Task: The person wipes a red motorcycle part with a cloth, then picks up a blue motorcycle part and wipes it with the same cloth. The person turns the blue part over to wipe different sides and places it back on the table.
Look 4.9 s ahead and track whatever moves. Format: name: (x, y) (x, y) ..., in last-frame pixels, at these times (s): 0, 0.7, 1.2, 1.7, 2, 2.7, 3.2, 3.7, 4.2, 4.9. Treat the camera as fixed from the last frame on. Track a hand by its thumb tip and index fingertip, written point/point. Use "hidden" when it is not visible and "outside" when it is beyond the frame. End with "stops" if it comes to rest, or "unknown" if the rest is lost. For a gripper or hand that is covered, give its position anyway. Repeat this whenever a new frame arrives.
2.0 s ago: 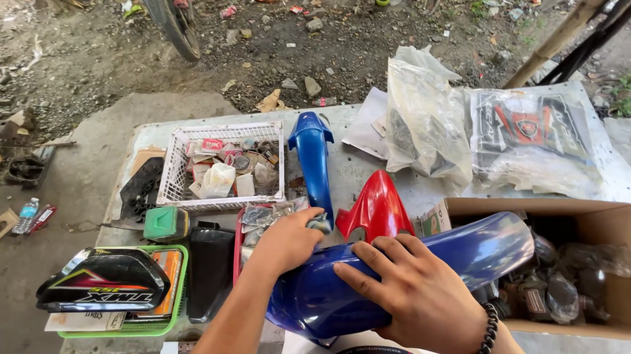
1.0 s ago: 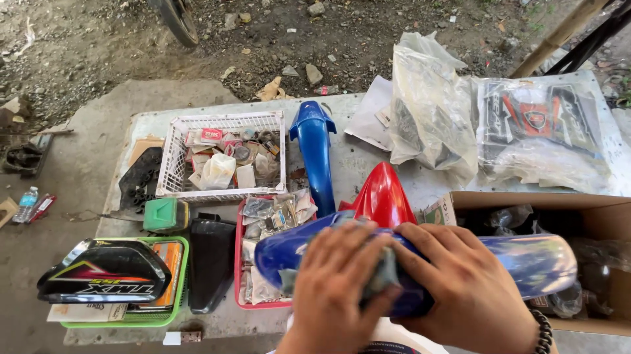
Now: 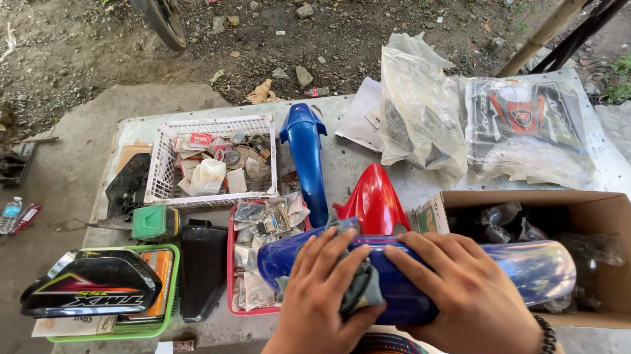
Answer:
large dark blue motorcycle fender: (414, 275) (414, 275) (421, 269) (424, 265) (428, 268) (420, 277) (414, 278) (415, 272) (415, 269) (422, 282)
grey-green cloth: (350, 275) (341, 278) (364, 279) (333, 267) (359, 275) (366, 289) (360, 304) (332, 309) (302, 296) (308, 309)
left hand: (384, 305)/(370, 246) (370, 301)/(351, 242) (396, 306)/(383, 247) (346, 263)/(327, 216) (390, 292)/(375, 236) (399, 301)/(376, 246) (393, 334)/(386, 279) (340, 287)/(324, 232) (303, 252)/(291, 222) (288, 265)/(278, 225)
right hand: (401, 317)/(389, 249) (423, 318)/(407, 252) (424, 312)/(416, 243) (424, 306)/(425, 231) (421, 311)/(417, 237) (412, 317)/(402, 247) (423, 323)/(400, 248) (413, 316)/(413, 240) (407, 311)/(402, 235) (429, 325)/(427, 248)

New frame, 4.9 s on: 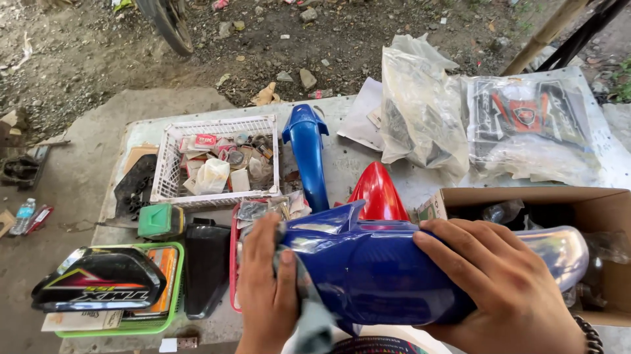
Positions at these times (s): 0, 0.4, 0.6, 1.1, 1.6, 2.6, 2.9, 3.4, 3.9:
large dark blue motorcycle fender: (414, 269) (415, 278) (400, 276) (401, 280) (407, 262) (396, 266) (393, 266) (393, 265) (401, 266)
grey-green cloth: (304, 295) (345, 297) (344, 300) (330, 292) (313, 277) (328, 276) (311, 277) (317, 275) (350, 272)
left hand: (284, 252)/(277, 215) (355, 276)/(338, 227) (361, 282)/(335, 235) (339, 277)/(309, 213) (310, 251)/(294, 213) (352, 282)/(315, 228) (312, 259)/(299, 221) (325, 263)/(301, 223) (377, 277)/(348, 223)
right hand: (421, 313)/(419, 236) (413, 322)/(400, 246) (389, 315)/(369, 250) (405, 330)/(381, 255) (409, 307)/(395, 229) (390, 309)/(378, 232) (398, 310)/(383, 233) (389, 312)/(377, 233) (389, 295)/(378, 236)

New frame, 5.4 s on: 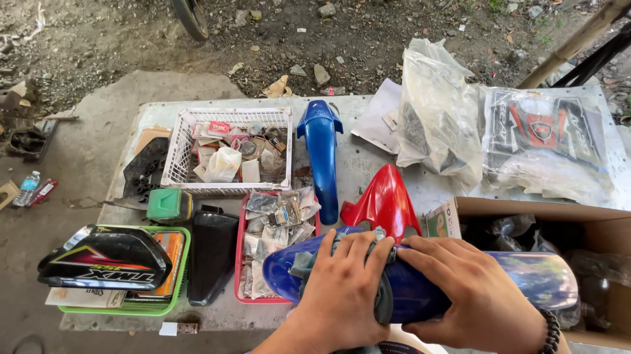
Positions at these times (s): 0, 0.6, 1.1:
right hand: (414, 326)/(400, 251) (423, 317)/(406, 239) (453, 313)/(426, 241)

